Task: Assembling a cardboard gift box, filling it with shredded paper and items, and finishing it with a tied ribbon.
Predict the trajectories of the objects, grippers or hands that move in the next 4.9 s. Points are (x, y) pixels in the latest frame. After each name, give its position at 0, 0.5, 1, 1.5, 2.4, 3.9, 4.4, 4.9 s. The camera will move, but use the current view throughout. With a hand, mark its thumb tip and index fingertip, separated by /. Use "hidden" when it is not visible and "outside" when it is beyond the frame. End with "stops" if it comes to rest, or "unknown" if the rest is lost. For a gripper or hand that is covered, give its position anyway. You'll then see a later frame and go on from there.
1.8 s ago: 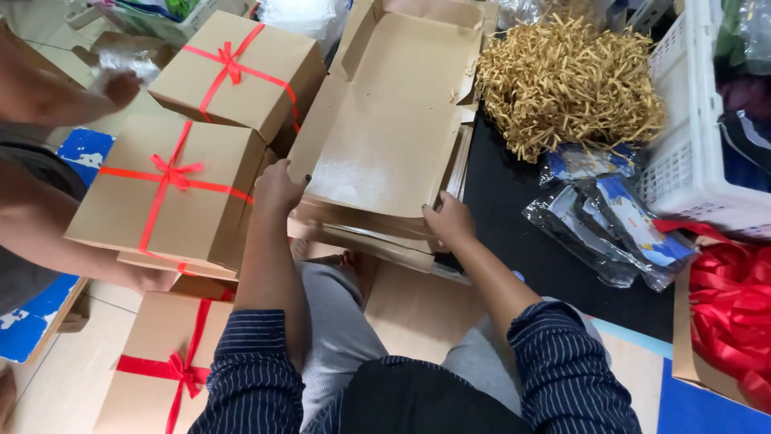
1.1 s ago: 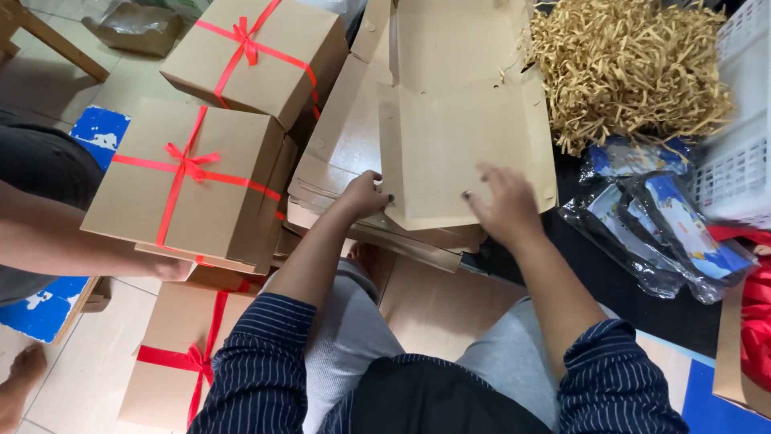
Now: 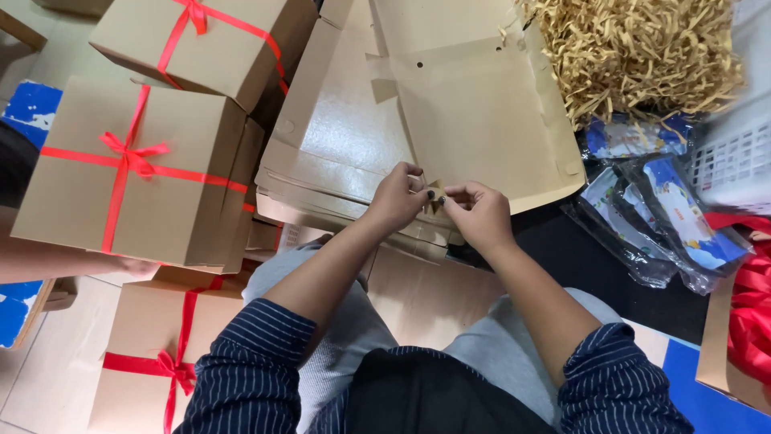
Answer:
brown cardboard box with hinged lid: (464, 60) (465, 65) (466, 68) (462, 82) (458, 78) (410, 94) (414, 95) (417, 95)
left hand: (425, 191)/(417, 172) (424, 197)/(416, 177) (432, 194)/(420, 178) (426, 223)/(413, 202) (395, 121)/(362, 106) (333, 119)/(328, 104) (338, 113)/(338, 102) (342, 123)/(346, 102)
right hand: (450, 203)/(446, 191) (446, 196)/(441, 193) (443, 203)/(437, 195) (433, 222)/(422, 214) (436, 185)/(433, 170) (506, 50)/(505, 50) (514, 51)/(522, 50) (344, 89)/(350, 82)

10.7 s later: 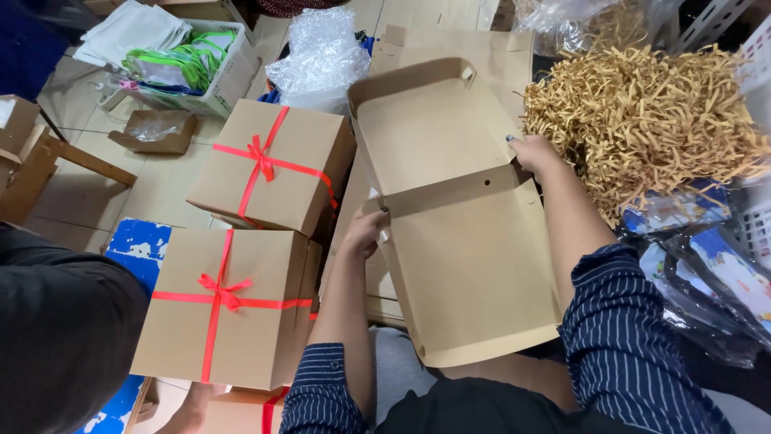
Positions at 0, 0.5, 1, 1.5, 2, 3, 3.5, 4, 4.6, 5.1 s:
brown cardboard box with hinged lid: (451, 199) (456, 199) (479, 204) (485, 204) (485, 202) (456, 188) (457, 184) (458, 185) (454, 186) (455, 190)
left hand: (387, 214)/(382, 208) (400, 214)/(392, 203) (421, 249)/(413, 208) (413, 227)/(405, 210) (413, 226)/(407, 208) (385, 208)/(385, 199) (379, 205)/(380, 193) stops
right hand: (511, 141)/(518, 143) (440, 186)/(441, 171) (415, 223)/(417, 217) (424, 231)/(419, 223) (417, 234)/(417, 224) (526, 173)/(533, 171) (536, 166)/(545, 144) (527, 179)/(537, 165) (529, 183)/(508, 149) (525, 176)/(521, 169)

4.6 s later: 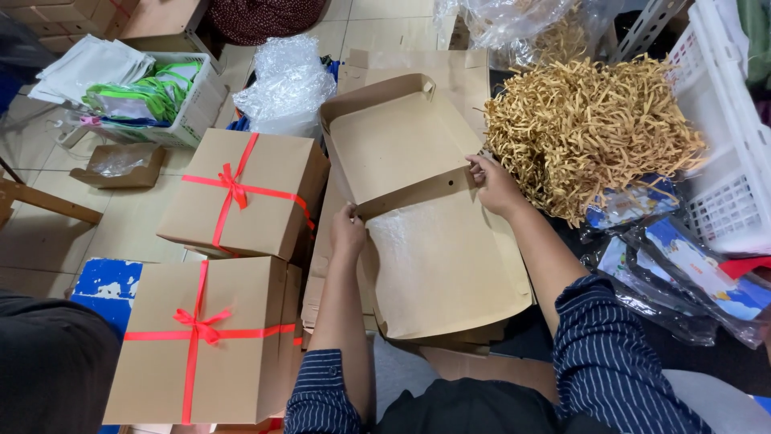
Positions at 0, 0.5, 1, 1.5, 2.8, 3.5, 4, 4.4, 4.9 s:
brown cardboard box with hinged lid: (422, 198) (423, 201) (420, 201) (422, 198) (418, 199) (415, 191) (419, 189) (423, 190) (440, 212)
large pile of shredded paper: (590, 133) (590, 133) (590, 133) (590, 133) (590, 133) (590, 133) (590, 133) (585, 109) (592, 132)
left hand: (356, 219)/(356, 208) (356, 220)/(351, 207) (465, 199)/(456, 188) (479, 188)/(477, 187) (470, 195)/(470, 193) (470, 198)/(464, 185) (474, 205)/(470, 183) (483, 198)/(464, 173) (514, 178)/(511, 147)
right hand: (491, 190)/(468, 160) (486, 184)/(483, 177) (478, 198)/(485, 185) (479, 196)/(480, 186) (472, 195)/(478, 190) (468, 189)/(470, 183) (513, 159)/(518, 141) (604, 139)/(618, 119) (609, 180)/(612, 172)

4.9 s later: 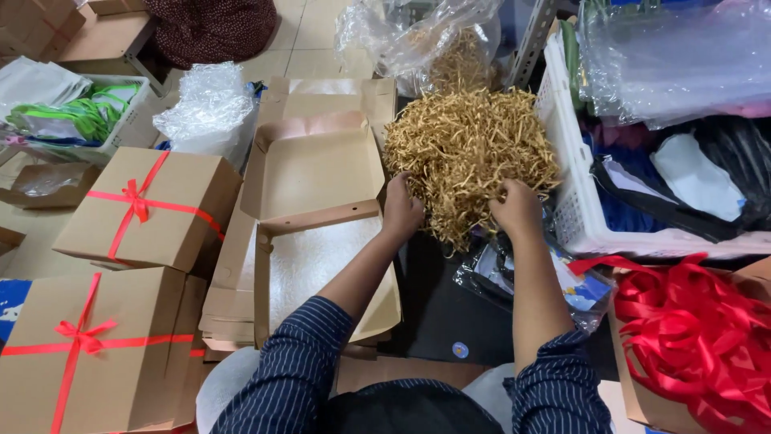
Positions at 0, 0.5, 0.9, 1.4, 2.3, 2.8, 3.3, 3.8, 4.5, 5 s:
large pile of shredded paper: (470, 157) (487, 163) (486, 160) (510, 157) (489, 168) (501, 153) (495, 162) (488, 167) stops
handful of shredded paper: hidden hidden hidden (478, 70) (440, 187) (378, 236) (359, 273) (346, 275) (347, 280) (338, 290)
left hand: (412, 199)/(408, 170) (442, 168)/(429, 157) (433, 181)/(439, 158) (480, 113)/(491, 79) (439, 204)/(430, 194) (334, 261)/(347, 253) (340, 282)/(340, 274) (335, 310)/(339, 270) (345, 321)/(345, 295) (311, 297)/(319, 279)
right hand: (494, 200)/(497, 193) (466, 236)/(467, 184) (474, 221)/(494, 185) (471, 230)/(488, 188) (529, 145)/(563, 123) (578, 109)/(583, 76) (552, 153)/(580, 106) (345, 294)/(333, 265) (391, 289)/(385, 284) (371, 266)/(353, 262)

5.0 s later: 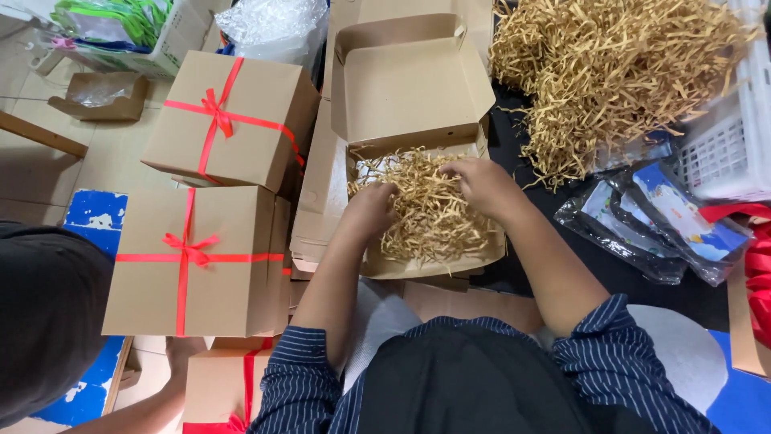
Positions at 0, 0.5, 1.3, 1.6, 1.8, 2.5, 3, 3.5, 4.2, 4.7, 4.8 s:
brown cardboard box with hinged lid: (416, 142) (416, 142) (416, 142) (416, 142) (416, 142) (416, 142) (416, 142) (430, 140) (431, 150) stops
handful of shredded paper: (422, 205) (421, 196) (419, 198) (419, 201) (418, 198) (426, 200) (425, 199) (443, 203) (448, 210) stops
blue cartoon pouch in plastic wrap: (682, 215) (682, 215) (682, 215) (682, 215) (682, 215) (682, 215) (682, 215) (682, 215) (670, 209) (647, 199) (636, 200)
left hand: (393, 210)/(399, 194) (399, 223)/(410, 186) (428, 199)/(430, 173) (415, 188)/(406, 166) (420, 205)/(423, 165) (385, 213)/(397, 184) (376, 187)/(376, 164) (390, 244)/(366, 178) (371, 197)/(354, 172) (389, 192)/(386, 173) (390, 190)/(388, 172)
right hand: (462, 182)/(442, 177) (450, 235)/(436, 176) (443, 217)/(434, 180) (464, 230)/(461, 223) (458, 237)/(444, 224) (459, 260)/(454, 256) (490, 213)/(477, 183) (515, 234)/(509, 216) (714, 233)/(727, 221) (651, 237)/(701, 219) (656, 231)/(693, 215)

